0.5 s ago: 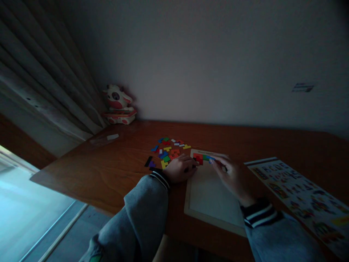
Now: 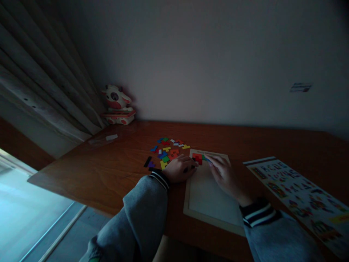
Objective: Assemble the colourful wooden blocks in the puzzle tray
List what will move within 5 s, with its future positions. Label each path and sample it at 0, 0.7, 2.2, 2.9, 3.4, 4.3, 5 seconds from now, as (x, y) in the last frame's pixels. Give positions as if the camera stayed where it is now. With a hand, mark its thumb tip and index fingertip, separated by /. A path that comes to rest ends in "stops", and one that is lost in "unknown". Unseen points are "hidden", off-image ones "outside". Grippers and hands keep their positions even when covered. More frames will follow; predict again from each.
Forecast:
blue wooden block: (210, 163) (198, 166) stops
blue wooden block: hidden hidden hidden hidden (185, 155) (201, 164) (238, 153)
left hand: (196, 170)/(199, 168) (195, 168)/(197, 167) (168, 155)/(170, 155) (168, 154)/(166, 155) (188, 159)/(187, 150) (204, 170)/(201, 163) (199, 165)/(200, 163)
right hand: (210, 164)/(203, 155) (202, 170)/(196, 169) (209, 163)/(207, 162) (215, 160)/(213, 157) (212, 159)/(211, 157) (205, 168)/(199, 163) (237, 154)/(238, 152)

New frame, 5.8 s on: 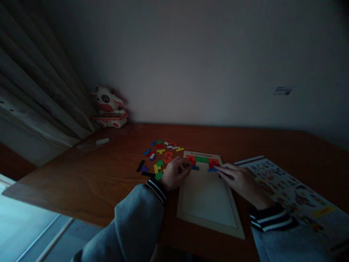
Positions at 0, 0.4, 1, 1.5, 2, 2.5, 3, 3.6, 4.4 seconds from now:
green wooden block: (159, 176) (159, 176) (159, 176) (159, 176) (159, 176) (159, 176) (161, 174) (177, 171) (199, 168)
left hand: (191, 168)/(193, 166) (191, 169)/(194, 168) (192, 170)/(194, 169) (190, 169)/(192, 167) (168, 157)/(169, 151) (160, 180)/(161, 171) (159, 178)/(164, 170) (189, 163)/(193, 163) (200, 169)/(202, 167)
right hand: (219, 173)/(212, 170) (215, 173)/(214, 175) (213, 168)/(216, 163) (217, 165)/(217, 162) (217, 167)/(215, 159) (216, 169)/(214, 160) (216, 168)/(215, 160) (217, 165)/(217, 158) (217, 164)/(218, 158)

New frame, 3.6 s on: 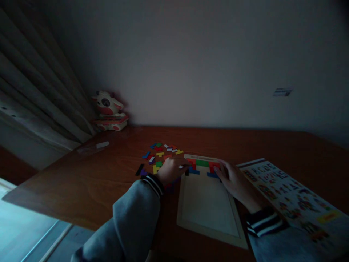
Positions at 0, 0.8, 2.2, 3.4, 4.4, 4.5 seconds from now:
green wooden block: (176, 175) (198, 171) (197, 167) stops
green wooden block: (159, 145) (159, 145) (158, 146) (204, 168) stops
left hand: (188, 167)/(192, 167) (199, 173)/(202, 170) (165, 155)/(166, 150) (204, 178)/(202, 171) (202, 176)/(200, 167) (192, 170)/(193, 164)

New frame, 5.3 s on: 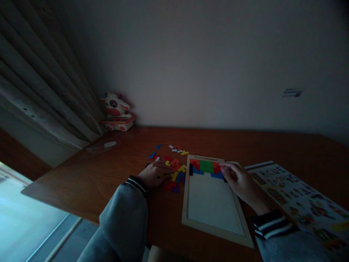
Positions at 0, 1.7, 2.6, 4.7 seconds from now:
orange wooden block: (176, 162) hidden hidden (220, 167)
orange wooden block: (174, 167) hidden (170, 163) (193, 166)
right hand: (223, 169)/(220, 166) (223, 170)/(221, 166) (230, 173)/(227, 169) (222, 171)/(220, 166)

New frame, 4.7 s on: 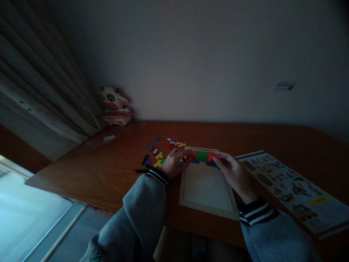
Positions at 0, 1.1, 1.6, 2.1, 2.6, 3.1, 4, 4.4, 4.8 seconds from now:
orange wooden block: (214, 156) (214, 156) (211, 159) (211, 159) (216, 164) stops
left hand: (190, 160)/(194, 153) (192, 163)/(193, 154) (190, 160)/(191, 154) (186, 156)/(188, 155) (186, 157)/(187, 154) (176, 150)/(179, 150) (172, 152)/(175, 153) stops
right hand: (216, 159)/(214, 155) (214, 160)/(215, 153) (209, 166)/(212, 156) (211, 166)/(212, 155) (214, 170)/(217, 159) (218, 169)/(217, 161) stops

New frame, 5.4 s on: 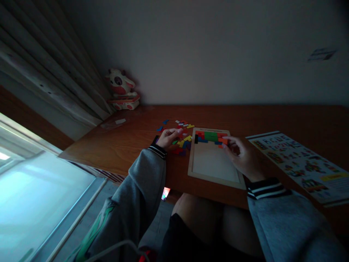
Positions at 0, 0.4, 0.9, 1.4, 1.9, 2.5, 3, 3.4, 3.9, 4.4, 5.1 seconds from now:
orange wooden block: (222, 139) (222, 140) (223, 141) (223, 141) (220, 141) (216, 151) (216, 147) (217, 145) stops
orange wooden block: hidden hidden hidden hidden (203, 142) (208, 147) (206, 144) (205, 143) stops
left hand: (181, 131)/(184, 134) (182, 131)/(185, 135) (183, 133)/(185, 136) (188, 136)/(190, 134) (202, 146)/(202, 141) (208, 150)/(207, 150) (205, 147)/(206, 146) (204, 146)/(205, 145) (203, 145)/(204, 145) (192, 140)/(193, 139) (206, 145)/(205, 142)
right hand: (224, 146)/(223, 139) (224, 146)/(223, 139) (222, 145)/(224, 140) (220, 144)/(224, 141) (222, 140)/(223, 139) (220, 146)/(221, 144) (215, 147)/(217, 147) (216, 147)/(218, 145) (217, 146)/(219, 145) (223, 142)/(223, 141) (214, 146)/(217, 144)

